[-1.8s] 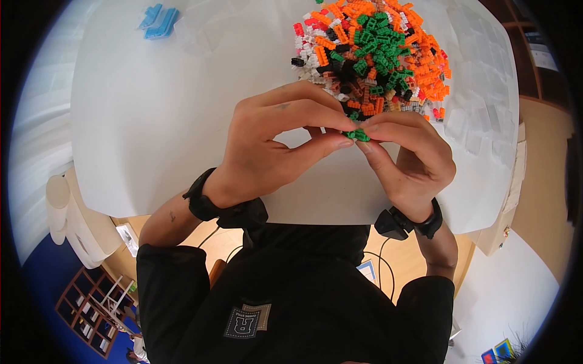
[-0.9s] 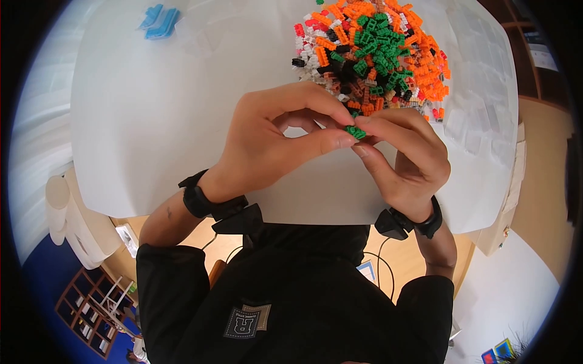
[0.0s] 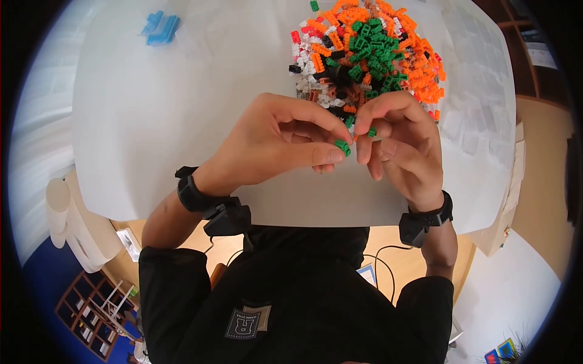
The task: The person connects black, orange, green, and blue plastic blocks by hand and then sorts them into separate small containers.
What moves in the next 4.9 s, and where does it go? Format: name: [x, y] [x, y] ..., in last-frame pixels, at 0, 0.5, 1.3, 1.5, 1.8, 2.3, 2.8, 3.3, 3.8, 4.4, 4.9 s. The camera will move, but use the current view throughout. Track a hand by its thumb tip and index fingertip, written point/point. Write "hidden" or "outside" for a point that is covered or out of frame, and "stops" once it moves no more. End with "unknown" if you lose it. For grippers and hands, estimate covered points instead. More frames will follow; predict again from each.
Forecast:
small green block assembly: [343, 147] [342, 150] [340, 141] [336, 136] [317, 103] [309, 94] [317, 106] [328, 120] [336, 136] [339, 133] [342, 134]
left hand: [335, 155]/[341, 142] [333, 152]/[336, 144] [331, 147]/[339, 143] [328, 142]/[338, 134] [312, 112]/[319, 99] [305, 104]/[310, 90] [310, 117]/[316, 103] [318, 131]/[324, 116] [324, 145]/[330, 129] stops
right hand: [382, 146]/[373, 113] [345, 163]/[349, 136] [380, 120]/[391, 80] [413, 92]/[426, 57] [362, 153]/[341, 136] [398, 127]/[384, 90] [355, 117]/[330, 112] [352, 141]/[352, 124] [340, 148]/[344, 130] [344, 141]/[348, 124] [347, 141]/[350, 127]

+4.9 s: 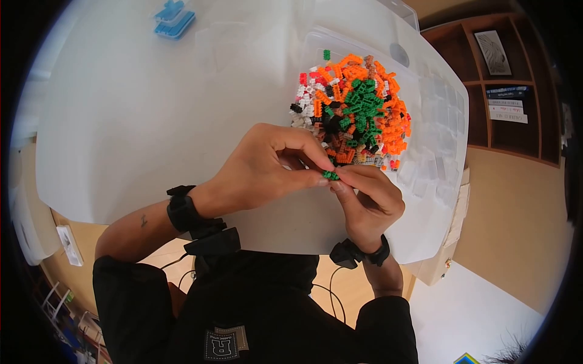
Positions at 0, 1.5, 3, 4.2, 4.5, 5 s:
left hand: [314, 180]/[326, 170] [312, 164]/[321, 149] [293, 198]/[307, 178] [311, 191]/[324, 184] [369, 103]/[380, 90] [331, 131]/[347, 126]
right hand: [331, 182]/[339, 171] [381, 149]/[387, 139] [344, 199]/[342, 188] [359, 184]/[364, 177] [402, 122]/[406, 110] [344, 195]/[342, 185]

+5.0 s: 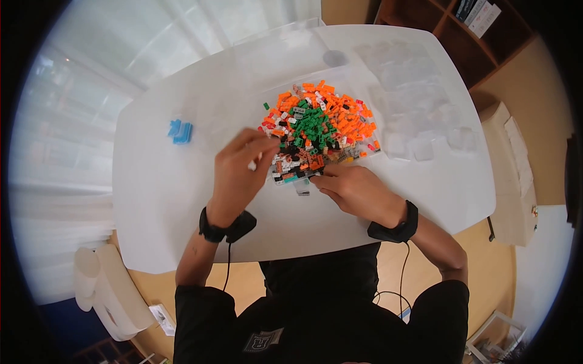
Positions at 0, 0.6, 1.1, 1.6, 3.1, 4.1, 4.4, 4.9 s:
small orange block: hidden [256, 181] [256, 181] hidden hidden hidden [281, 197] [287, 204]
small black block: hidden [242, 155] [242, 155] [242, 155] [253, 175] [271, 187] [285, 193] hidden
small green block: hidden hidden hidden hidden [303, 189] [287, 194] [291, 199] [297, 210]
left hand: [274, 153]/[278, 144] [297, 206]/[304, 197] [296, 214]/[299, 206] [282, 207]/[285, 202] [266, 192]/[267, 183] [270, 206]/[269, 182] [282, 210]/[283, 188] [291, 213]/[293, 202]
right hand: [329, 190]/[322, 184] [325, 188]/[322, 182] [322, 195]/[321, 185] [333, 189]/[330, 182] [312, 202]/[308, 182] [309, 214]/[303, 192] [302, 218]/[298, 193] [308, 216]/[303, 207]

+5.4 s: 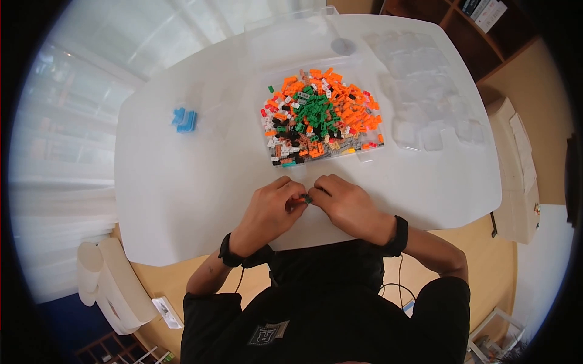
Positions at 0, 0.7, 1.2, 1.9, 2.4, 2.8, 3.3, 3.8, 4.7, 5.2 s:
small clear lidded container: [179, 116] [179, 116] [179, 116] [186, 90] [196, 62] [273, 62] [279, 58] [277, 109] [317, 200] [318, 215]
strip of blue blocks: [179, 116] [179, 116] [179, 116] [187, 91] [197, 64] [276, 64] [282, 62] [282, 103] [315, 180] [313, 187]
small orange block: [297, 200] [331, 73] [338, 68] hidden hidden hidden hidden hidden hidden hidden
small green block: [309, 199] [330, 191] [332, 187] hidden hidden hidden hidden hidden hidden hidden
left hand: [302, 204]/[302, 194] [336, 76]/[334, 66] [244, 50]/[241, 52] [184, 121]/[173, 103] [208, 76]/[194, 48] [289, 91]/[279, 42] [299, 81]/[277, 42] [301, 131]/[281, 75] [320, 198]/[316, 155] [317, 204]/[320, 163]
right hand: [324, 205]/[319, 197] [344, 199]/[337, 184] [340, 189]/[337, 180] [340, 60]/[331, 51] [285, 348]/[215, 358] [282, 86]/[291, 48] [285, 77]/[284, 41] [335, 79]/[321, 50] [344, 167]/[340, 163] [338, 187]/[330, 187]

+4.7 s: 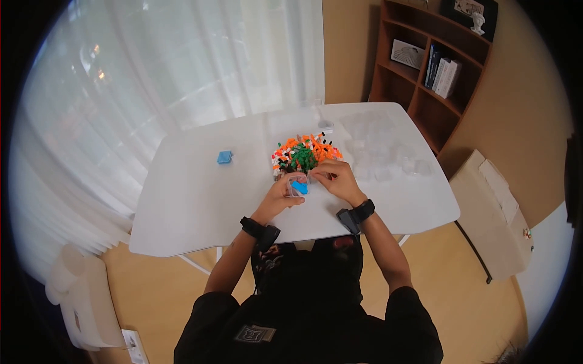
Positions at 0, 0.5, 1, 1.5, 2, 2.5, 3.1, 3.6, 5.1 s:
small clear lidded container: [299, 187] [298, 191] [297, 192] [299, 192] [299, 192] [308, 199] stops
left hand: [302, 200]/[301, 176] [300, 203]/[303, 179] [299, 204]/[303, 180] [300, 205]/[305, 181] [304, 208]/[305, 187] [293, 185]/[296, 180] [299, 181]/[302, 182] [300, 180]/[302, 181] [290, 171]/[294, 174]
right hand: [316, 177]/[313, 173] [312, 186]/[307, 184] [311, 187]/[305, 185] [308, 193]/[304, 187] [303, 196]/[303, 189] [306, 184]/[306, 179] [305, 179]/[302, 178] [307, 176]/[303, 176] [308, 150]/[305, 143]

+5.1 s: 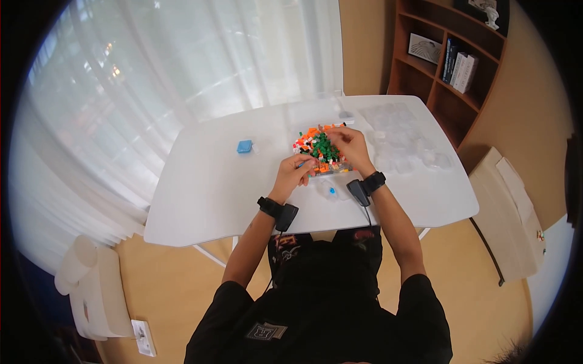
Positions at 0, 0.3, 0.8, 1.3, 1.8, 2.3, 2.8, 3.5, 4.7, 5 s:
right hand: [329, 140]/[327, 133] [313, 168]/[311, 160] [312, 167]/[309, 161] [314, 164]/[310, 158] [312, 166]/[309, 161] [316, 160]/[312, 156] [334, 141]/[327, 131] [313, 165]/[313, 158] stops

